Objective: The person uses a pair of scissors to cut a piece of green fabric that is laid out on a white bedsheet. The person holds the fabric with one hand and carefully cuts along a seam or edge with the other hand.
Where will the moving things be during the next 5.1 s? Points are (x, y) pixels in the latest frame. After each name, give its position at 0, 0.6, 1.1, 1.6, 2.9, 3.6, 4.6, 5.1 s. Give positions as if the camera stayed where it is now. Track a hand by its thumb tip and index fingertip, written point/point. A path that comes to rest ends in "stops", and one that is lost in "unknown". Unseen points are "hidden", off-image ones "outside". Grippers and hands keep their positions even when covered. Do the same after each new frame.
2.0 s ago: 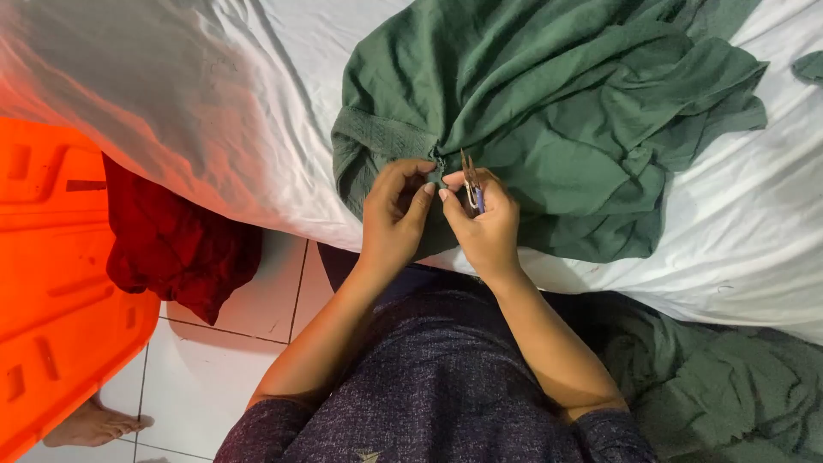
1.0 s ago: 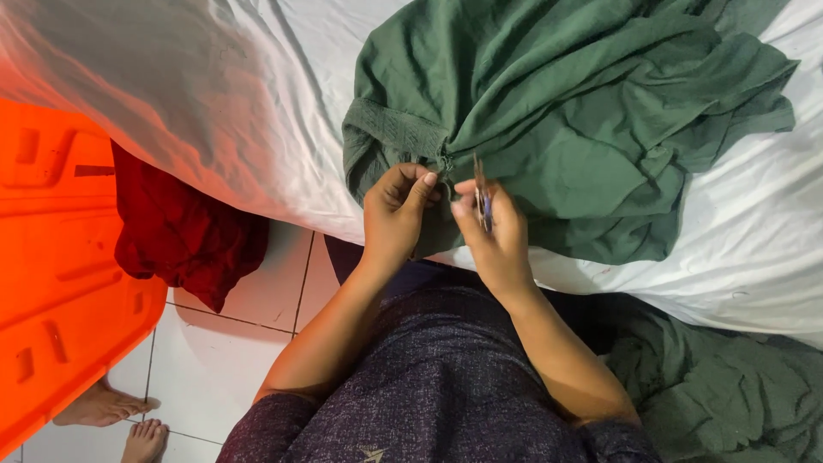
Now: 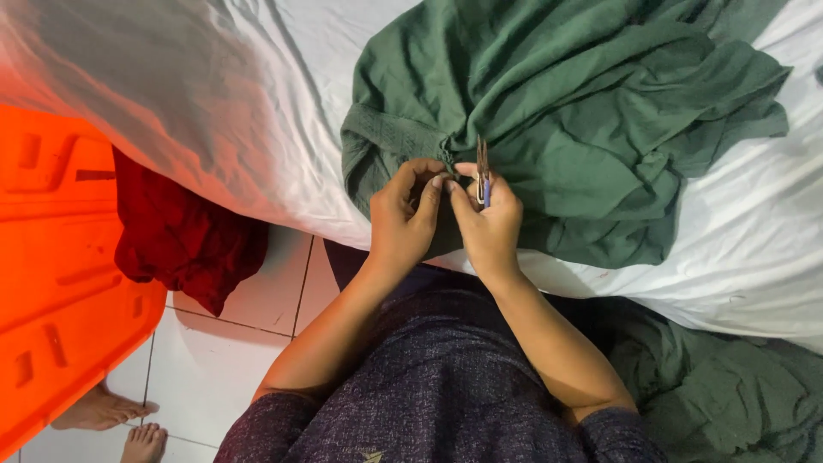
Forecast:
small purple-handled thread snips: (484, 174) (478, 184) (476, 218) (462, 225) (472, 186) (477, 198) (448, 207) (446, 207)
green garment with textured band: (556, 131) (552, 134) (548, 133) (549, 132) (552, 134) (547, 132) (535, 131) (535, 131)
left hand: (439, 177)/(442, 168) (436, 178)/(435, 180) (431, 178)/(437, 186) (428, 183)/(434, 190) (437, 186)/(444, 177) (435, 184)/(440, 189) (429, 189)/(433, 198) (425, 190)/(430, 201)
right hand: (450, 187)/(457, 169) (453, 191)/(452, 176) (483, 221)/(455, 214) (470, 221)/(446, 229) (457, 193)/(459, 187) (465, 203)/(460, 200) (452, 204)/(440, 218) (448, 203)/(436, 222)

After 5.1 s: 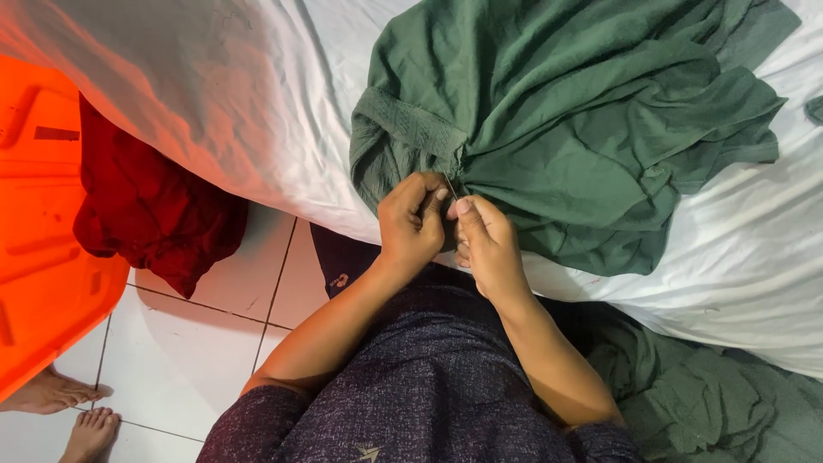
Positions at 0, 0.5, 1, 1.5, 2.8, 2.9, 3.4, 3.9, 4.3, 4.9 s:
small purple-handled thread snips: (459, 203) (486, 217) (487, 209) (481, 219) (502, 210) (488, 192) (494, 180) (497, 177) (482, 182) (497, 200)
left hand: (442, 184)/(446, 196) (435, 178)/(445, 189) (468, 173)/(463, 173) (450, 175)/(450, 181) (448, 173)/(449, 182) (448, 173)/(452, 183) (447, 179)/(450, 182) (452, 179)/(475, 169) (464, 180)/(469, 169) (456, 170)/(459, 169)
right hand: (462, 199)/(446, 217) (499, 211)/(467, 220) (497, 204)/(470, 207) (493, 216)/(465, 223) (471, 213)/(482, 203) (469, 187)/(481, 181) (481, 173)/(478, 184) (483, 177)/(478, 187) (468, 175)/(470, 183) (503, 197)/(472, 199)

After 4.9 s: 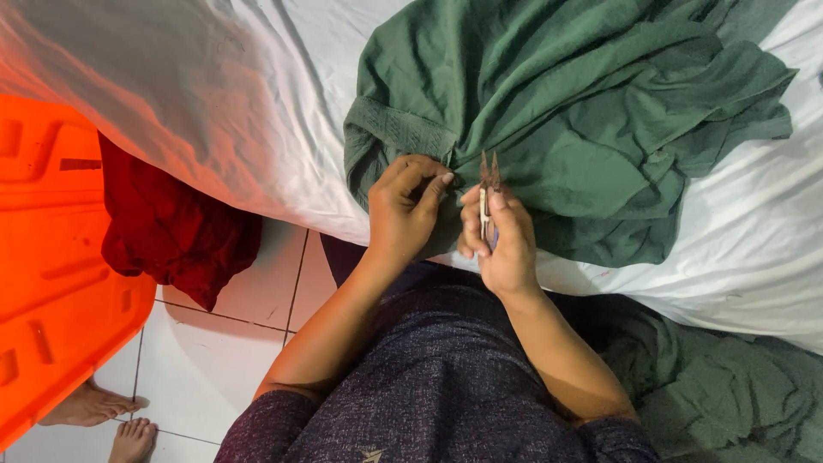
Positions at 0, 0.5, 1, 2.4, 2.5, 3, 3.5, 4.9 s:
small purple-handled thread snips: (489, 199) (467, 220) (467, 218) (459, 206) (458, 204) (458, 228) (446, 204) (514, 187)
left hand: (446, 172)/(448, 171) (443, 169)/(445, 173) (444, 170)/(446, 174) (436, 175)/(439, 180) (436, 176)/(440, 183) (429, 174)/(432, 180) (418, 174)/(425, 180) (433, 264)/(429, 243)
right hand: (494, 196)/(465, 199) (474, 213)/(446, 221) (475, 210)/(449, 218) (463, 199)/(443, 212) (464, 198)/(444, 210) (468, 223)/(444, 233) (450, 202)/(433, 212) (492, 198)/(489, 188)

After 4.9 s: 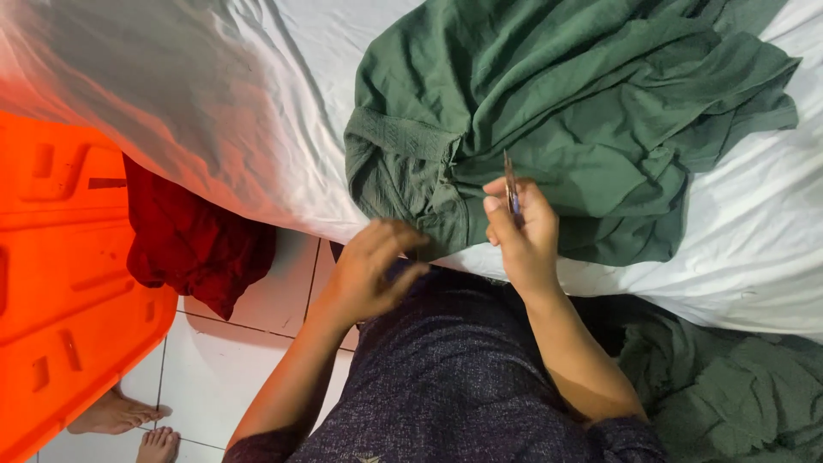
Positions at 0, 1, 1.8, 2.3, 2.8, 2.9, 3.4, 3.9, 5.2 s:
small purple-handled thread snips: (511, 188) (499, 196) (492, 161) (480, 173) (490, 166) (484, 173) (465, 185) (466, 204) (458, 201)
left hand: (432, 265)/(426, 244) (419, 170)/(427, 178) (428, 168)/(430, 178) (434, 171)/(434, 177) (440, 166)/(435, 143) (438, 165)/(443, 149) (444, 166)/(445, 162) (429, 156)/(429, 160) (424, 162)/(431, 169)
right hand: (488, 199)/(486, 190) (480, 198)/(474, 192) (476, 162)/(474, 165) (460, 164)/(468, 157) (474, 158)/(471, 164) (471, 161)/(468, 167) (447, 171)/(451, 171) (474, 189)/(446, 204) (465, 182)/(442, 208)

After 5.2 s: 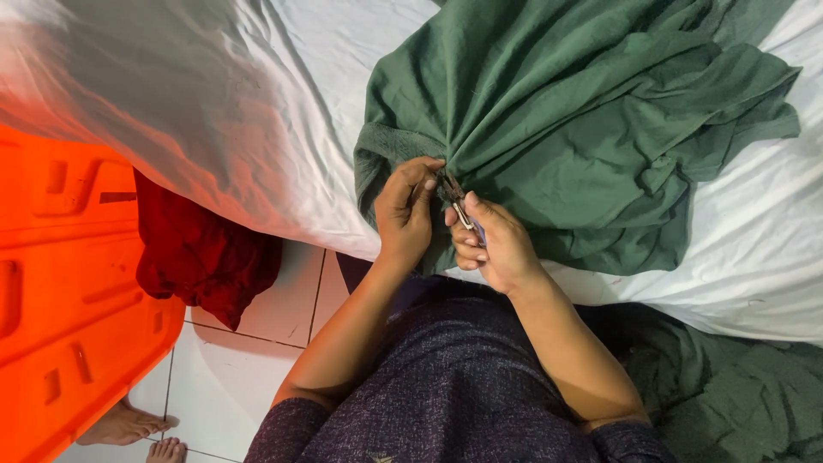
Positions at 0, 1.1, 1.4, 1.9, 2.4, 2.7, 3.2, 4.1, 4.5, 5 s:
small purple-handled thread snips: (463, 211) (528, 200) (508, 184) (498, 182) (503, 181) (500, 180) (499, 184) (498, 187) stops
left hand: (429, 174)/(435, 181) (419, 234)/(422, 249) (451, 254)/(451, 244) (452, 181)/(454, 183) (442, 181)/(449, 189) (431, 181)/(442, 189) (447, 188)/(451, 198) (451, 191)/(456, 202) stops
right hand: (469, 192)/(446, 218) (540, 194)/(502, 192) (480, 191)/(480, 185) (471, 182)/(473, 184) (474, 182)/(472, 187) (472, 183)/(471, 187) (473, 186)/(472, 189) stops

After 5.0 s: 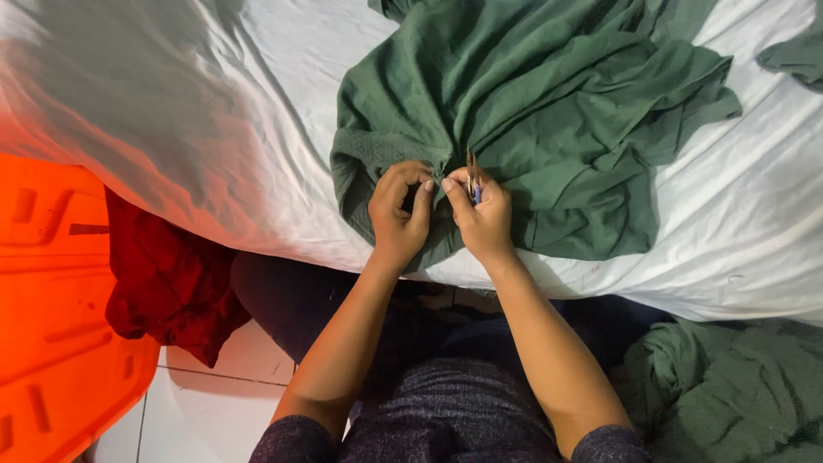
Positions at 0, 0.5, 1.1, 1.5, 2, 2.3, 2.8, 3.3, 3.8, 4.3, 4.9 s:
small purple-handled thread snips: (475, 179) (475, 177) (485, 184) (450, 212) (445, 197) (448, 195) (458, 199) (472, 208) (461, 214) (452, 202) (462, 201)
green garment with textured band: (530, 130) (526, 130) (528, 124) (520, 120) (518, 118) (518, 117) (517, 120) (519, 122) (518, 123) stops
right hand: (447, 180)/(447, 186) (447, 179)/(446, 186) (488, 185)/(464, 178) (463, 221)/(442, 229) (455, 198)/(438, 208) (455, 193)/(441, 202) (468, 194)/(444, 205) (482, 207)/(455, 214) (472, 214)/(452, 225) (461, 203)/(443, 214) (471, 198)/(449, 208)

